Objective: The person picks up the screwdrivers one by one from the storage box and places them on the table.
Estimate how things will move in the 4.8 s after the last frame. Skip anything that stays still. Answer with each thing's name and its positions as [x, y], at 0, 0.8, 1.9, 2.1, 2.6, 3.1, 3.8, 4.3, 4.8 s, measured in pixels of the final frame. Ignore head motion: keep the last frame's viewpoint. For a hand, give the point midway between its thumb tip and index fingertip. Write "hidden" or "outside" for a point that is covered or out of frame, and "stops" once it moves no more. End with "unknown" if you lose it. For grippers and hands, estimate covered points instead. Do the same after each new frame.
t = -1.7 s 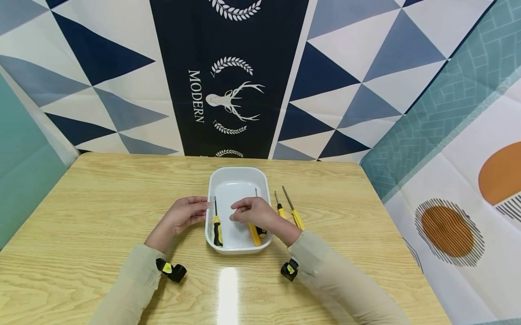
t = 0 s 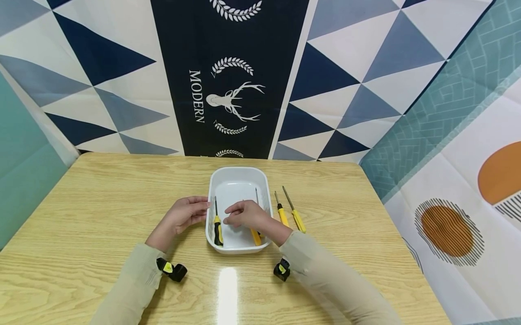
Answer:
right hand: [232, 218] [229, 221] [227, 223] [227, 223] [228, 224] [226, 225] stops

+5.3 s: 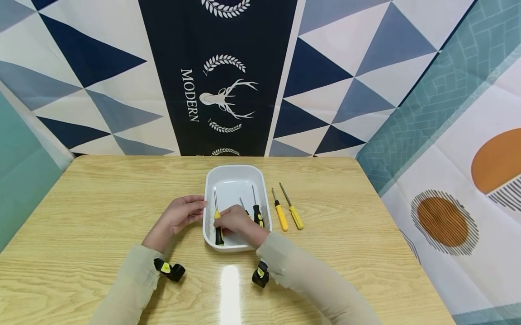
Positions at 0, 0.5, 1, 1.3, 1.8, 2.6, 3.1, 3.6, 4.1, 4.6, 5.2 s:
long black-and-yellow screwdriver: [217, 219] [223, 218] [227, 216] [230, 215] [232, 210] [236, 208] [241, 204] [245, 202] [249, 199] [259, 197] [269, 195]
right hand: [224, 222] [229, 218] [234, 216] [235, 213] [238, 210] [241, 207] [247, 204] [251, 202] [255, 199] [265, 196] [276, 193]

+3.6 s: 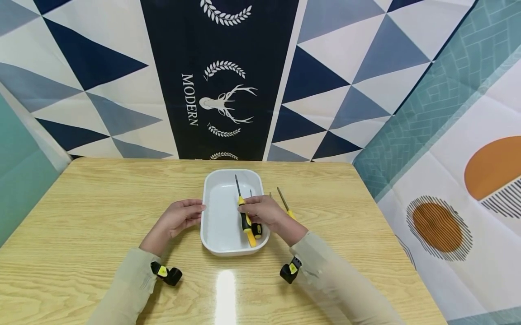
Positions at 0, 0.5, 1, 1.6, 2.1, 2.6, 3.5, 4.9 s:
long black-and-yellow screwdriver: [243, 206] [247, 203] [257, 201] [266, 199] [275, 199] [285, 200] [295, 202] [302, 207]
right hand: [248, 206] [253, 203] [263, 200] [273, 198] [283, 198] [292, 199] [303, 199] [309, 206]

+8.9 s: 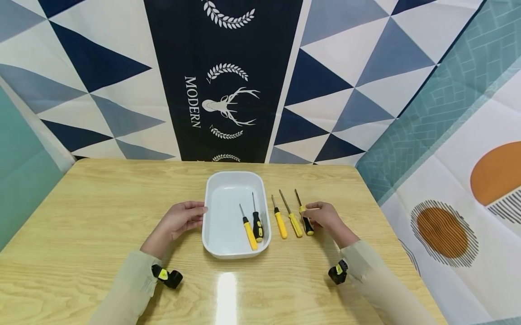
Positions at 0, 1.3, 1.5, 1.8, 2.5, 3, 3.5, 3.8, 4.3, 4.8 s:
left hand: [214, 207] [211, 200] [214, 199] [217, 199] [229, 203] [234, 205] [236, 206] [240, 207] [248, 213] [250, 215]
right hand: [312, 210] [292, 204] [289, 203] [284, 203] [274, 202] [273, 202] stops

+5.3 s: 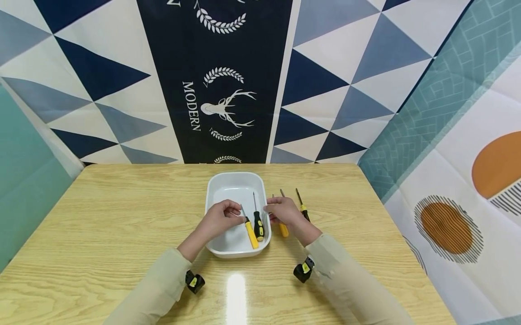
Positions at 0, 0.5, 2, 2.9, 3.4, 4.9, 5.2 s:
yellow screwdriver with black collar: [249, 227] [249, 227] [249, 227] [250, 227] [249, 228] [246, 221] [247, 215]

